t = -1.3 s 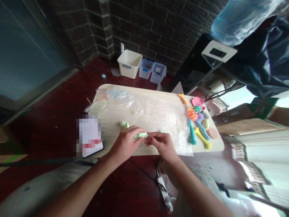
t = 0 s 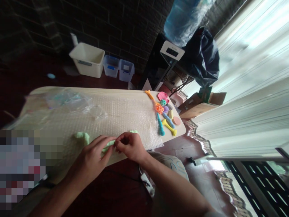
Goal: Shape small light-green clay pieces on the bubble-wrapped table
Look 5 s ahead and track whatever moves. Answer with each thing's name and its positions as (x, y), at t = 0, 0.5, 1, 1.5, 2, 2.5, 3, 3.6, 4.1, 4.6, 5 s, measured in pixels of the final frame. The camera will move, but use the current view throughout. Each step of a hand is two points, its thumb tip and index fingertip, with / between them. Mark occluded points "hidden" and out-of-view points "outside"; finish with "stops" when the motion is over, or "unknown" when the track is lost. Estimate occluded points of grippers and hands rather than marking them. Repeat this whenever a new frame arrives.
light-green clay lump: (109, 145) (108, 142) (111, 143) (110, 140) (112, 137) (105, 132) (104, 134) (102, 136) stops
left hand: (113, 145)/(117, 140) (111, 142)/(115, 141) (113, 143)/(116, 141) (112, 141)/(115, 139) (109, 141)/(114, 137) (114, 139)/(116, 132) (118, 142)/(122, 139) (136, 147)/(138, 145) (127, 141)/(129, 143) (119, 139)/(120, 150) (124, 140)/(127, 138)
right hand: (113, 143)/(115, 145) (114, 146)/(109, 144) (111, 143)/(115, 145) (125, 131)/(126, 133) (128, 135)/(130, 132) (140, 128)/(142, 128) (153, 121)/(151, 125) (144, 131)/(141, 135) (127, 144)/(118, 136) (127, 143)/(122, 139) (130, 139)/(125, 137)

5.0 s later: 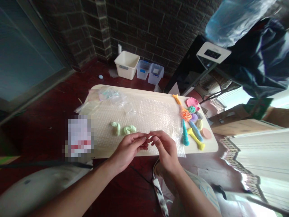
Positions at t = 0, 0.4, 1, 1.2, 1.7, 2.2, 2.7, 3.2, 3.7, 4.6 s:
bumpy beaded light-green clay piece: (154, 132) (154, 132) (154, 132) (154, 132) (154, 132) (154, 132) (154, 132) (154, 132) (156, 132) (140, 142)
left hand: (148, 138)/(151, 136) (148, 138)/(146, 141) (148, 138)/(147, 138) (146, 137)/(147, 137) (140, 134)/(142, 142) (135, 136)/(138, 139) (139, 136)/(141, 139) (150, 146)/(151, 146) (157, 136)/(159, 131) (140, 142)/(142, 142)
right hand: (154, 138)/(149, 135) (154, 139)/(150, 135) (152, 139)/(147, 138) (148, 143)/(145, 136) (140, 142)/(137, 140) (136, 141)/(132, 138) (138, 142)/(137, 139) (168, 126)/(168, 130) (167, 128)/(167, 126) (151, 122)/(150, 121)

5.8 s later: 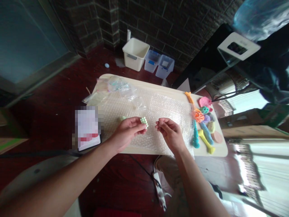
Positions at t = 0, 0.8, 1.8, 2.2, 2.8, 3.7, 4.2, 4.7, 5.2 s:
bumpy beaded light-green clay piece: (144, 121) (144, 122) (144, 121) (144, 121) (144, 122) (144, 122) (147, 124) stops
left hand: (148, 126)/(146, 124) (148, 126)/(146, 124) (148, 126)/(145, 124) (148, 126)/(145, 124) (149, 127)/(146, 124) (149, 125)/(146, 124) (152, 127)/(148, 125) (153, 129)/(149, 125) (153, 129)/(151, 125)
right hand: (160, 122)/(160, 121) (163, 127)/(163, 123) (163, 122)/(160, 126) (162, 125)/(160, 123) (163, 123)/(160, 122) (158, 127)/(158, 123) (156, 127)/(156, 125) (154, 128)/(155, 126) (157, 126)/(154, 125)

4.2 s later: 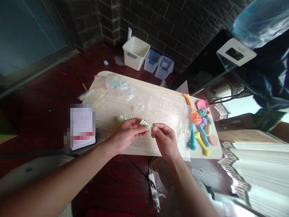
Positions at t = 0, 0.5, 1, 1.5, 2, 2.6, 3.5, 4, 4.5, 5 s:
bumpy beaded light-green clay piece: (145, 124) (146, 125) (146, 126) (145, 127) (145, 127) (152, 132) (156, 134) (154, 136) (157, 129) (157, 131)
left hand: (150, 128)/(145, 125) (151, 129)/(147, 126) (151, 130)/(149, 126) (151, 130)/(148, 127) (151, 129)/(148, 126) (152, 139)/(151, 130) (154, 140)/(154, 131) (153, 140)/(154, 133) (146, 127)/(145, 123) (145, 128)/(145, 126)
right hand: (153, 128)/(154, 126) (152, 129)/(153, 127) (155, 127)/(152, 126) (152, 129)/(150, 129) (151, 131)/(151, 125) (155, 134)/(156, 129) (158, 142)/(161, 130) (154, 142)/(156, 136) (154, 133)/(159, 134) (158, 138)/(163, 123)

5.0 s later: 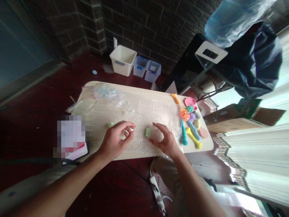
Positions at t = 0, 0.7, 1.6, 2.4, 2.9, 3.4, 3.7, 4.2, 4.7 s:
bumpy beaded light-green clay piece: (148, 132) (146, 132) (145, 141) (131, 130) (131, 131) (132, 131) stops
left hand: (135, 131)/(135, 128) (134, 133)/(136, 131) (142, 140)/(142, 134) (135, 134)/(134, 130) (136, 134)/(135, 133) (136, 133)/(136, 134) (137, 134)/(136, 130) (138, 133)/(139, 131) (139, 133)/(139, 131)
right hand: (151, 139)/(153, 124) (144, 138)/(146, 126) (145, 143)/(145, 130) (136, 134)/(136, 131) (137, 134)/(137, 134) (138, 133)/(136, 134) (138, 134)/(138, 132) (139, 137)/(136, 130) (140, 137)/(138, 131)

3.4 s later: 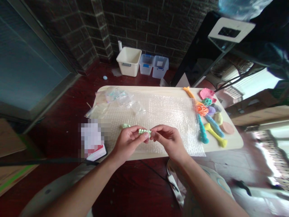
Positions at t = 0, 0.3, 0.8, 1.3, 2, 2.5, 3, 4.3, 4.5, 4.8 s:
bumpy beaded light-green clay piece: (144, 131) (145, 132) (146, 132) (147, 131) (148, 134) (147, 134) (148, 132) (151, 135) stops
left hand: (150, 134)/(150, 135) (150, 134)/(149, 131) (151, 133)/(152, 131) (152, 133)/(152, 131) (154, 138)/(154, 134) (154, 137)/(154, 133) (153, 135)/(153, 131) (155, 142)/(153, 133) stops
right hand: (151, 134)/(150, 134) (152, 135)/(151, 132) (153, 137)/(149, 130) (154, 138)/(151, 131) (154, 136)/(155, 134) (154, 136)/(153, 135) (155, 138)/(153, 132) (155, 140)/(156, 132) (155, 141)/(153, 133) (155, 142)/(152, 136)

